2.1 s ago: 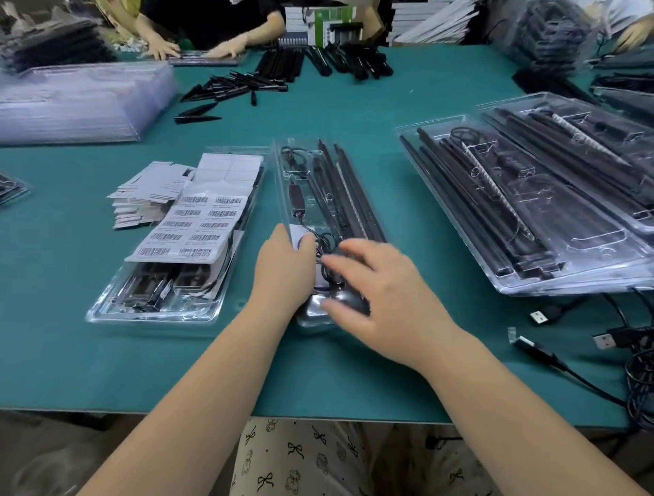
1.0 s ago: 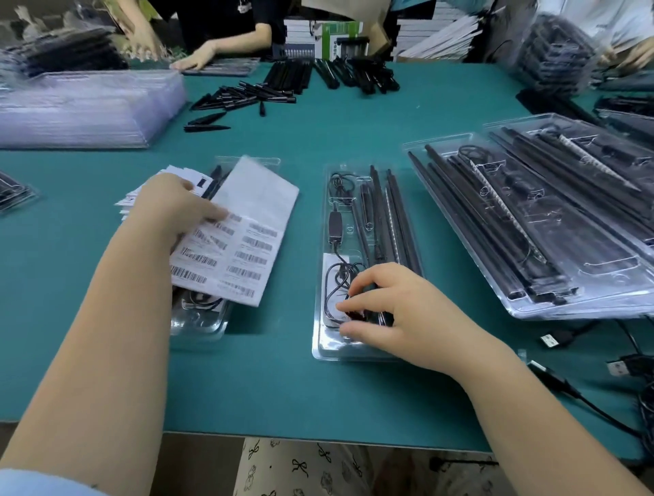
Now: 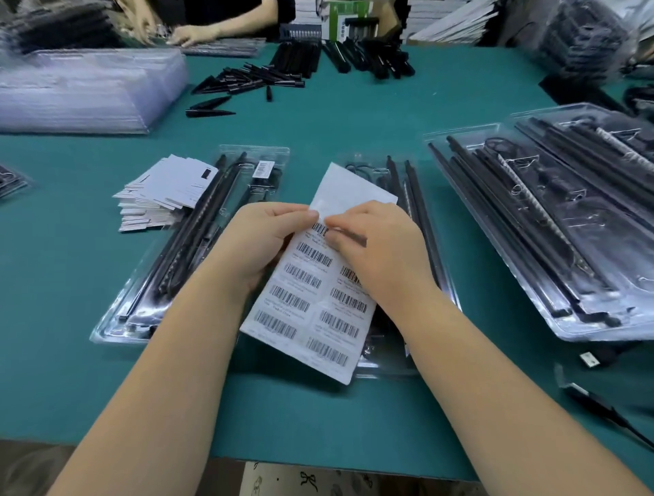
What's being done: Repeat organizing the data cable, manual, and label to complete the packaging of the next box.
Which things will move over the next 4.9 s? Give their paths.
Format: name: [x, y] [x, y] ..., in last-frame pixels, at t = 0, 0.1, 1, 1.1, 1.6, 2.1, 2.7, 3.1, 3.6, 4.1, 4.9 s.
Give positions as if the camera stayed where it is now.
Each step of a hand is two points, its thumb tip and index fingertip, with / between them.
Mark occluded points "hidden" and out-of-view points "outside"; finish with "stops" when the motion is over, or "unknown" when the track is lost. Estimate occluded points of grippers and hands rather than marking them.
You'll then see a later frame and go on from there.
clear plastic blister pack with black rods: [399, 261] [399, 261] [399, 261] [399, 261] [399, 261] [360, 277] [353, 275] [352, 274] stops
sheet of barcode labels: [322, 274] [325, 272] [348, 272] [348, 274] [306, 238] [249, 227] [238, 226] stops
small barcode sticker: [325, 231] [327, 231] [334, 225] [334, 224] [391, 169] [397, 177] [364, 150] [359, 175] [358, 174] [355, 178] [352, 187]
left hand: [318, 217]/[328, 221] [316, 217]/[331, 206] [328, 230]/[337, 163] [334, 234]/[341, 167] [278, 214]/[279, 154] [234, 204]/[210, 162] [367, 221]/[351, 188] [367, 221]/[348, 180] [368, 222]/[350, 178] [368, 223]/[352, 187] [367, 221]/[356, 199]
right hand: [329, 226]/[323, 215] [331, 224]/[322, 212] [338, 216]/[331, 210] [338, 219]/[328, 214] [393, 180]/[397, 157] [353, 234]/[388, 172] [370, 145]/[374, 150] [367, 163]/[373, 185] [368, 170]/[376, 189] [368, 170]/[377, 189] [354, 174]/[372, 169]

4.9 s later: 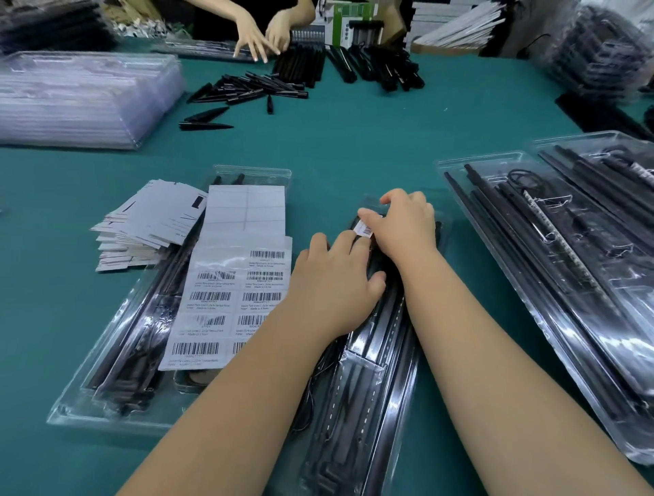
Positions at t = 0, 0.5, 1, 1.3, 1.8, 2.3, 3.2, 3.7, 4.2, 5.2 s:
clear plastic blister pack with black rods: [360, 343] [360, 343] [370, 344] [346, 354] [360, 357] [310, 344] hidden hidden hidden [319, 280]
sheet of barcode labels: [235, 271] [228, 266] [329, 214] [429, 300] [444, 337] [477, 377] [408, 268] [374, 214] stops
small barcode sticker: [364, 227] [447, 472] stops
left hand: [379, 265]/[366, 236] [332, 242]/[304, 216] [342, 256]/[332, 254] [474, 360]/[460, 344] [331, 328]/[308, 269] [278, 307]/[287, 221] unknown
right hand: [363, 205]/[383, 197] [422, 219]/[419, 199] [426, 275]/[409, 297] [450, 286]/[426, 295] [462, 315]/[486, 330] [453, 291]/[445, 312] unknown

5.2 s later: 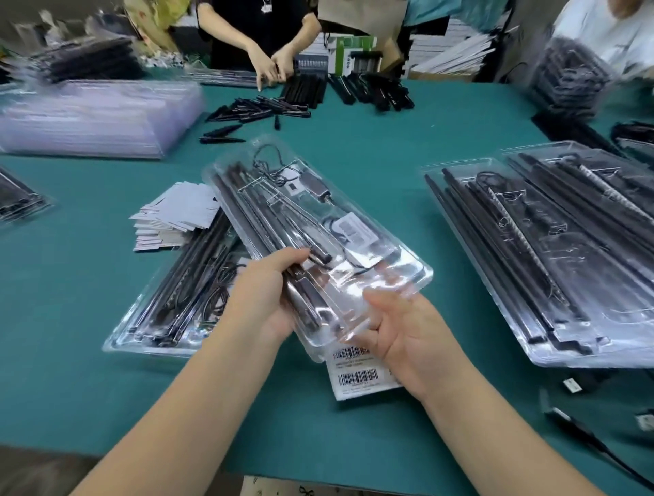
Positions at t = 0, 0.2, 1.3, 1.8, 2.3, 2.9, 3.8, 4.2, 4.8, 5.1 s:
clear plastic blister pack with black rods: [312, 240] [327, 261] [370, 327] [368, 329] [368, 324] [359, 322] stops
black data cable with inline controller: [312, 186] [312, 186] [312, 186] [312, 186] [312, 186] [312, 186] [312, 186] [386, 278] stops
left hand: [316, 254]/[310, 259] [322, 275]/[314, 276] [401, 261]/[367, 229] [389, 260]/[352, 212] [381, 264]/[337, 213] [375, 270]/[347, 215] [378, 277]/[368, 231] [366, 259]/[354, 218] [366, 262]/[360, 219] [367, 263]/[361, 220]
right hand: [360, 291]/[341, 275] [428, 246]/[367, 254] [413, 258]/[403, 284] [418, 247]/[418, 255] [389, 233]/[390, 231] [391, 235]/[376, 229] [408, 228]/[407, 246] [355, 233]/[358, 209] [361, 242]/[358, 226] [359, 240]/[369, 229]

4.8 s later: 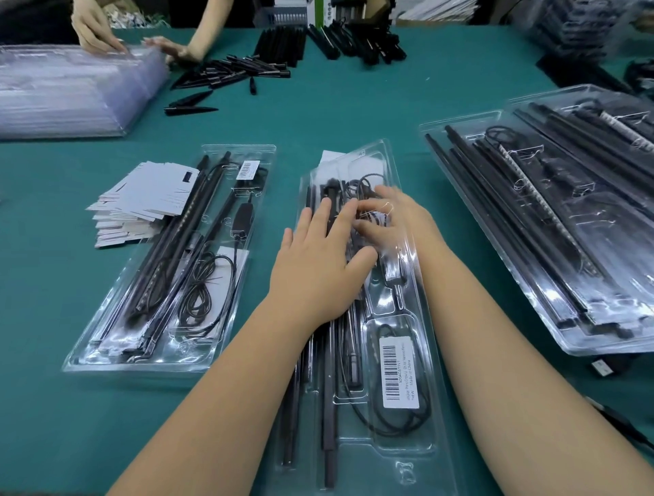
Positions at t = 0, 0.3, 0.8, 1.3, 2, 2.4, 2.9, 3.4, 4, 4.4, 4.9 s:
black data cable with inline controller: [390, 261] [391, 262] [393, 262] [395, 263] [396, 264] [396, 267] [399, 276] [400, 271] [410, 294] stops
left hand: [362, 243]/[353, 193] [364, 244]/[354, 193] [362, 243]/[353, 190] [363, 243]/[352, 192] [364, 245]/[353, 197] [362, 247]/[354, 199] [372, 249]/[358, 208] [391, 257]/[359, 204] [388, 262]/[368, 214] [385, 230]/[375, 193] [399, 238]/[375, 193]
right hand: [356, 219]/[351, 199] [353, 216]/[363, 203] [356, 214]/[357, 197] [360, 211]/[369, 203] [363, 221]/[378, 180] [374, 213]/[366, 189] [401, 208]/[379, 204] [396, 202]/[398, 178] [379, 203]/[383, 185] [409, 202]/[408, 190] [409, 262]/[413, 257]

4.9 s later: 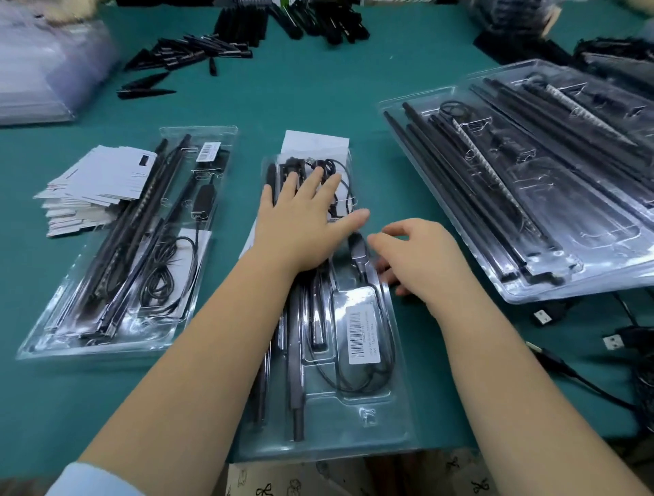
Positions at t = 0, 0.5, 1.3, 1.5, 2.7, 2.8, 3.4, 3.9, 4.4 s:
clear plastic blister pack with black rods: [320, 284] [320, 280] [331, 289] [326, 287] [340, 275] [338, 274] [339, 285] [339, 290] [341, 278]
left hand: [361, 211]/[337, 169] [368, 218]/[335, 175] [361, 206]/[330, 209] [326, 164]/[313, 188] [295, 223]/[276, 230] [288, 217]/[269, 233] [279, 158]/[267, 161] [301, 154]/[273, 155] [240, 150]/[258, 143]
right hand: [370, 233]/[375, 229] [363, 255]/[374, 232] [401, 263]/[378, 269] [395, 241]/[345, 231] [329, 212]/[333, 182] [333, 212]/[333, 183] [301, 229]/[314, 186] [287, 239]/[281, 204] [288, 219]/[296, 170]

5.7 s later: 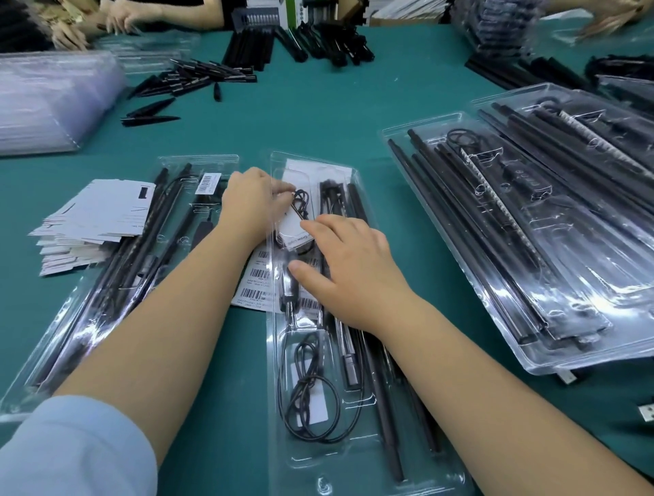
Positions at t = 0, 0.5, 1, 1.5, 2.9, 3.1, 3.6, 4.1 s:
small white manual card: [293, 227] [289, 215] [294, 215] [292, 215] [294, 210] stops
left hand: [286, 188]/[292, 184] [269, 184]/[245, 158] [283, 195]/[265, 165] [278, 196]/[271, 204] [279, 199]/[271, 199] [280, 186]/[272, 196] [310, 163]/[288, 175] [307, 175]/[302, 178]
right hand: [290, 256]/[300, 214] [283, 269]/[297, 218] [293, 262]/[301, 220] [285, 269]/[295, 222] [287, 267]/[293, 223] [285, 271]/[291, 227] [289, 265]/[294, 220] [287, 266]/[295, 220]

